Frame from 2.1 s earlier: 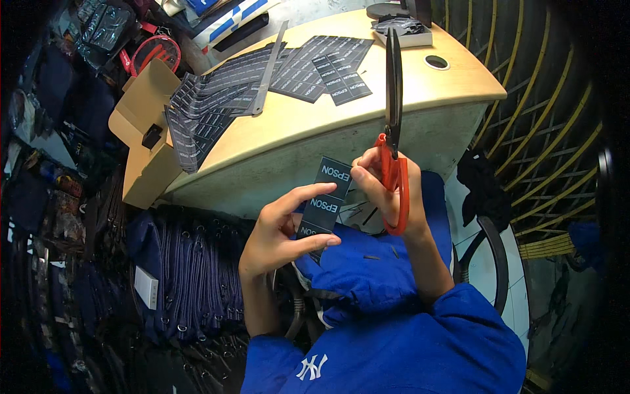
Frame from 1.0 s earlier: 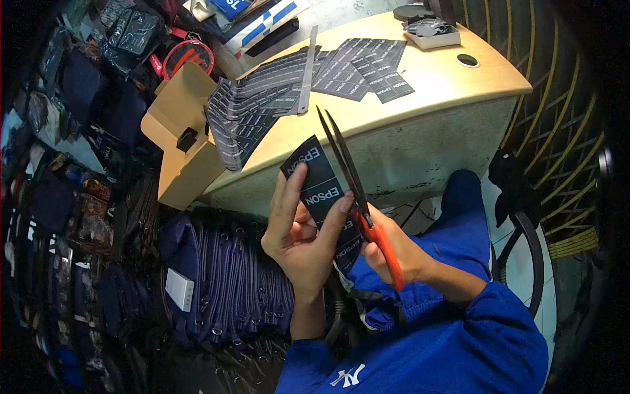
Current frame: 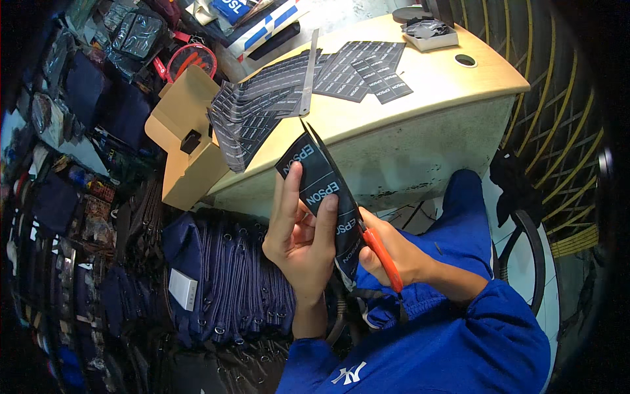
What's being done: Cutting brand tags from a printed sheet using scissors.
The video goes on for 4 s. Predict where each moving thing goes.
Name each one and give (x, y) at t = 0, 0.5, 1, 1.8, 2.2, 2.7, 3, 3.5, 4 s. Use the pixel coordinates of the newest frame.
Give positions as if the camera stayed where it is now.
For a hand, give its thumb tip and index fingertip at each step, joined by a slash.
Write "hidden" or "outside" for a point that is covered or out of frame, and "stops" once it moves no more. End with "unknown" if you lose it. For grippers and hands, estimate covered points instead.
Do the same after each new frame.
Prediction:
orange-handled scissors: (358, 217) (360, 218) (361, 219) (361, 221) (360, 223) (359, 223) (358, 222) (371, 196) (430, 161)
black EPSON tag strip: (323, 197) (326, 201) (326, 203) (326, 205) (326, 206) (325, 206) (325, 206) (331, 203) (368, 214)
left hand: (325, 199)/(287, 164) (337, 203)/(297, 170) (327, 206)/(294, 171) (331, 210)/(295, 170) (333, 210)/(295, 170) (332, 210)/(293, 172) (337, 209)/(294, 171) (344, 212)/(305, 170) (367, 233)/(369, 206)
right hand: (359, 257)/(335, 212) (361, 256)/(336, 208) (363, 255)/(336, 212) (354, 243)/(332, 225) (353, 245)/(332, 230) (350, 245)/(331, 234) (349, 246)/(331, 238) (365, 220)/(359, 236) (382, 203)/(384, 201)

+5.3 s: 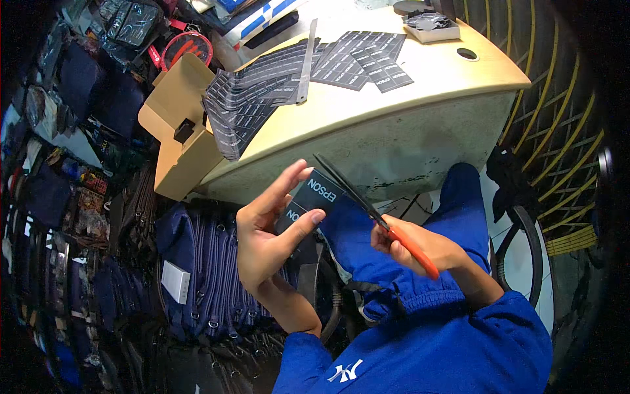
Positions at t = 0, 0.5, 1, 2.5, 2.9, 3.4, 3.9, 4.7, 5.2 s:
orange-handled scissors: (379, 221) (403, 162) (400, 201) (390, 228) (390, 228) (389, 230) stops
black EPSON tag strip: (307, 204) (346, 213) (323, 205) hidden (330, 212) stops
left hand: (319, 216)/(299, 165) (357, 233)/(355, 216) (334, 223)/(334, 196) unknown
right hand: (383, 251)/(381, 245) (369, 212)/(378, 201) (397, 234)/(393, 221) (394, 263)/(384, 248) (394, 261)/(387, 250) (389, 256)/(389, 251) (388, 257)/(391, 254) (386, 260)/(395, 262) (386, 259)/(396, 263)

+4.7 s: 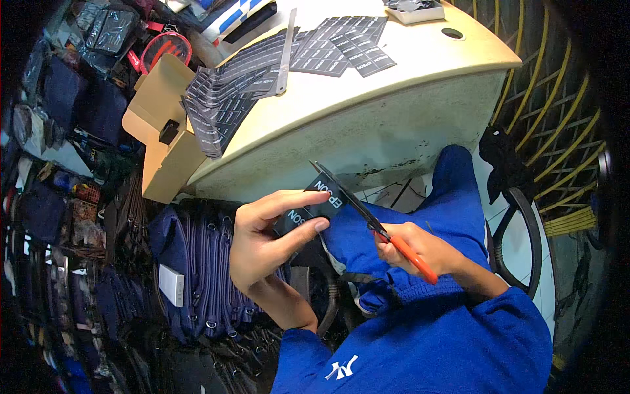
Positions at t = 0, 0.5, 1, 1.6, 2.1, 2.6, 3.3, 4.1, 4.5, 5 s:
orange-handled scissors: (374, 224) (374, 225) (374, 224) (374, 226) (375, 227) (387, 196) (416, 120) (417, 175) (439, 223) (422, 226)
black EPSON tag strip: (308, 209) (308, 209) (307, 209) (307, 209) (306, 210) (309, 200) (346, 185) (330, 210) (329, 215) (339, 224)
right hand: (375, 252)/(385, 253) (375, 251)/(387, 254) (376, 251)/(390, 255) (376, 253)/(393, 259) (375, 254)/(396, 260) (381, 231)/(389, 241) (383, 159)/(387, 161) (420, 222)/(414, 190) (462, 280)/(448, 227) (451, 283)/(434, 231)

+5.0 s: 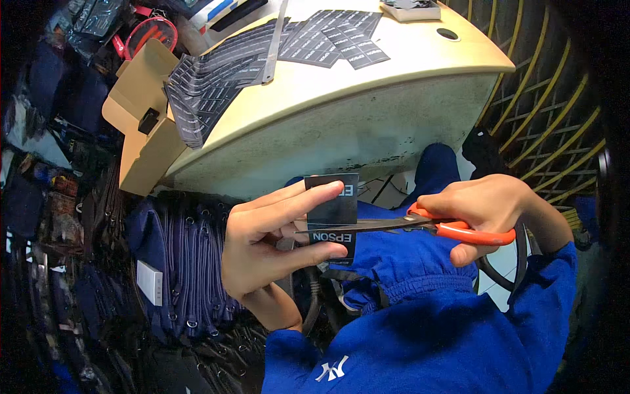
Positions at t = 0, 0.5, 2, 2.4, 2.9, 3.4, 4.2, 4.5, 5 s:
orange-handled scissors: (415, 222) (414, 222) (411, 225) (410, 227) (410, 225) (409, 225) (417, 160) (388, 139) (368, 69)
black EPSON tag strip: (332, 219) (333, 218) (332, 223) (332, 225) (332, 223) (331, 222) (332, 239) (351, 237) (342, 209)
single black EPSON tag: hidden hidden hidden hidden hidden hidden (330, 174) (361, 172) (356, 89)
left hand: (336, 253)/(334, 182) (337, 254)/(338, 184) (333, 259)/(337, 188) (333, 260)/(339, 190) (334, 260)/(339, 187) (333, 259)/(332, 186) (336, 246)/(326, 162) (350, 242)/(352, 164) (344, 215)/(325, 143)
right hand: (448, 280)/(426, 227) (447, 278)/(428, 226) (428, 257)/(440, 234) (432, 263)/(433, 235) (431, 260)/(431, 237) (430, 259)/(439, 237) (421, 194)/(438, 189) (384, 196)/(389, 189) (364, 102)/(371, 102)

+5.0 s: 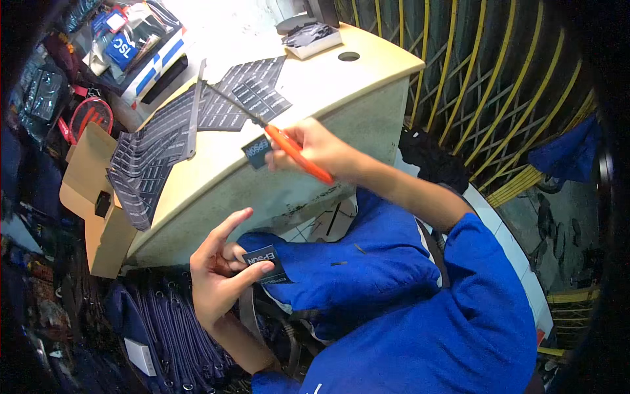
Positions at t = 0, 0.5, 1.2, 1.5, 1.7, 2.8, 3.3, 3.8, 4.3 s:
orange-handled scissors: (266, 128) (256, 75) (241, 210) (255, 184) (260, 189) (358, 237) (342, 243) stops
black EPSON tag strip: (268, 266) (261, 280) (246, 235) (247, 223) (249, 225) (265, 274) (275, 276) stops
single black EPSON tag: (259, 152) (266, 120) (274, 84) stops
left hand: (271, 270)/(239, 213) (267, 257)/(251, 246) (255, 249)/(230, 215) (261, 245)/(231, 215) (262, 248)/(244, 215) (274, 302)/(250, 244) (283, 307)/(264, 247) stops
right hand: (268, 161)/(276, 158) (283, 71)/(292, 70) (253, 243)/(250, 233) (250, 224)/(255, 220) (251, 227)/(252, 224) (391, 270)/(374, 236) (374, 274)/(369, 242) (383, 281)/(360, 244) (376, 279)/(358, 247)

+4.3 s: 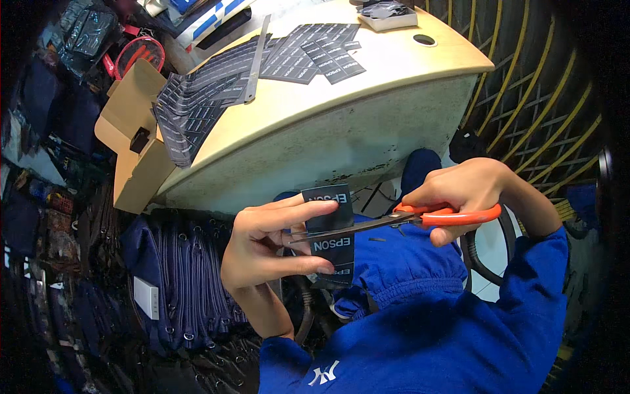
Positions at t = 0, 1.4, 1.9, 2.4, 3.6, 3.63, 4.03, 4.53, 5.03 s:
orange-handled scissors: (404, 217) (398, 221) (399, 221) (402, 223) (396, 228) stops
black EPSON tag strip: (331, 234) (330, 235) (331, 237) (333, 242) (340, 244) stops
left hand: (327, 268)/(330, 200) (326, 270)/(330, 202) (327, 273)/(330, 205) (328, 278)/(333, 209) (335, 287)/(339, 210) (336, 286)/(340, 210) (333, 281)/(343, 211) stops
right hand: (430, 256)/(412, 222) (424, 249)/(426, 230) (421, 246)/(435, 232) (428, 251)/(444, 226) (425, 259)/(427, 235) (425, 258)/(428, 236) (418, 254)/(431, 237) (418, 254)/(437, 237) (416, 253)/(439, 236)

